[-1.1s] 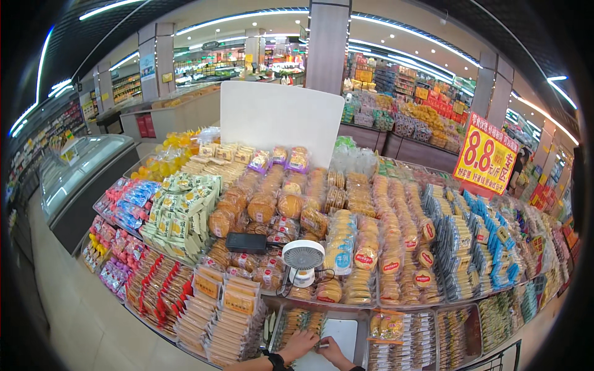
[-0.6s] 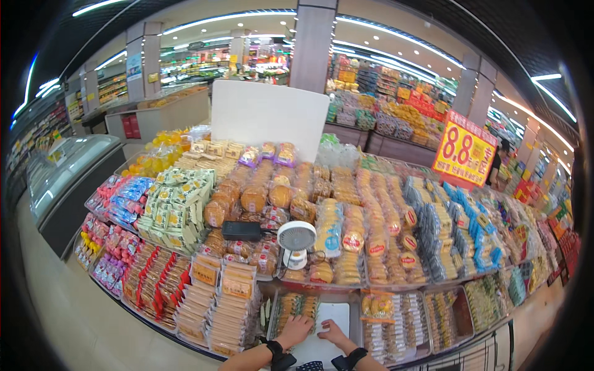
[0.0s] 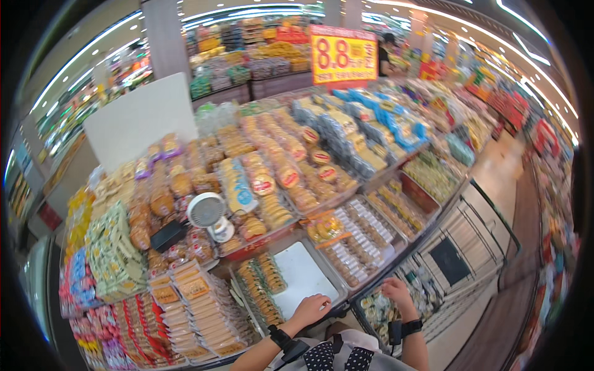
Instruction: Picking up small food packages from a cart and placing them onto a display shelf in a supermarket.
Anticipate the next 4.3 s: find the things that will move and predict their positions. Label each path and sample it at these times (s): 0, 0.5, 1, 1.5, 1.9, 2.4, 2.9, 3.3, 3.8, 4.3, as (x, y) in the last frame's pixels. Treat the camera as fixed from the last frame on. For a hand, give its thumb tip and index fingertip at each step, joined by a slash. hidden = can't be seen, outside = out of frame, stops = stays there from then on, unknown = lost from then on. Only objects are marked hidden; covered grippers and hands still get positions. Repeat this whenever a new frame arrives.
small green-edged pastry packet: hidden hidden hidden hidden hidden (380, 313) (337, 309) (303, 298) (291, 292) (283, 287)
left hand: (329, 306)/(329, 303) (375, 317)/(370, 316) (368, 319)/(367, 313) (362, 324)/(361, 319) (364, 323)/(365, 320) (360, 323)/(358, 319) (326, 312)/(328, 316) (296, 304)/(299, 307) (286, 299)/(287, 301) (280, 295)/(276, 289)
right hand: (385, 285)/(383, 282) (423, 313)/(422, 309) (395, 328)/(394, 324) (370, 323)/(367, 317) (365, 324)/(363, 321) (386, 325)/(381, 324) (350, 309)/(348, 307) (316, 293)/(315, 290) (303, 290)/(303, 287) (299, 287)/(298, 285)

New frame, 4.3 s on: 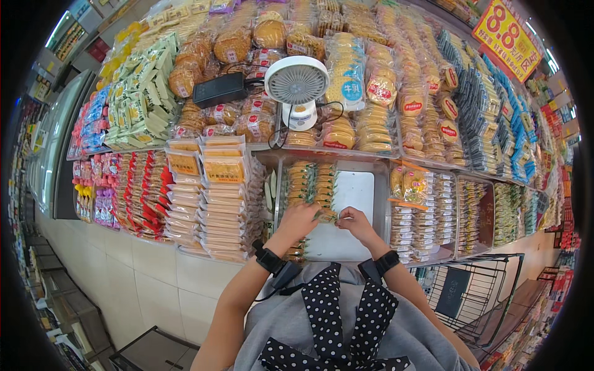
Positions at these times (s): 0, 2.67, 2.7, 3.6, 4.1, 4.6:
small green-edged pastry packet: hidden hidden hidden (372, 295) (386, 294) (346, 244)
left hand: (317, 221)/(317, 211) (393, 291)/(393, 286) (385, 291)/(384, 286) (368, 293)/(362, 290) (386, 287)/(385, 281) (341, 245)/(342, 236)
right hand: (339, 222)/(340, 219) (408, 307)/(405, 302) (400, 306)/(397, 301) (385, 298)/(378, 296) (394, 299)/(395, 290) (354, 249)/(358, 245)

